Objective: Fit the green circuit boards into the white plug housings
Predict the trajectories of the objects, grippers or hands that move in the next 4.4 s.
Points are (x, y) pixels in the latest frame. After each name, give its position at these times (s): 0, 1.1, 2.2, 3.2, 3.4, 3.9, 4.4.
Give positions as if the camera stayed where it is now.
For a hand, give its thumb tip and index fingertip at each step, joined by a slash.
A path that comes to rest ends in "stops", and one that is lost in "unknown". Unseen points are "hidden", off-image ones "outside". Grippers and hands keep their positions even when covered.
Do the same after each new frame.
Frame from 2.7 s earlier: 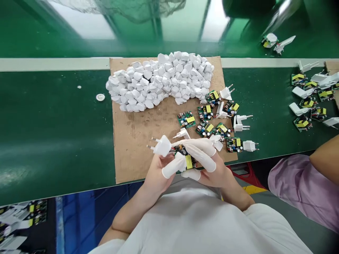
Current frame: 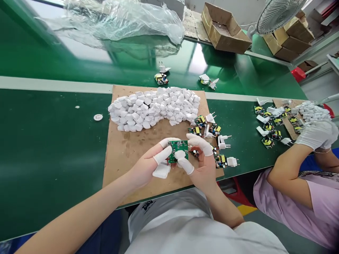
green circuit board with white plug: (177, 151) (166, 155) (163, 154) (172, 157) (173, 156) (172, 155) (171, 154)
white putty lump: (180, 155) (170, 158) (168, 153) (176, 157) (176, 156) stops
left hand: (179, 145)/(184, 145) (173, 148)/(180, 146) (171, 146)/(178, 142) (171, 150)/(180, 134) (173, 146)/(181, 135) (177, 157)/(180, 135) (172, 148)/(180, 135)
right hand: (176, 159)/(183, 142) (168, 160)/(159, 143) (166, 159)/(162, 145) (166, 164)/(165, 145) (171, 163)/(166, 145) (177, 151)/(166, 145) (170, 161)/(167, 143)

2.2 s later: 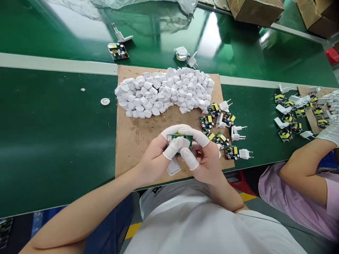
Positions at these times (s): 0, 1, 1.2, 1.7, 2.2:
green circuit board with white plug: (180, 144) (189, 148) (190, 147) (188, 146) (188, 144)
white putty lump: (182, 143) (190, 147) (191, 146) (187, 146) (188, 144)
left hand: (187, 136)/(192, 132) (186, 139)/(193, 123) (188, 135)/(193, 124) (192, 147)/(192, 124) (188, 137)/(193, 123)
right hand: (181, 149)/(174, 134) (181, 155)/(179, 134) (186, 154)/(180, 134) (193, 141)/(178, 134) (185, 152)/(180, 132)

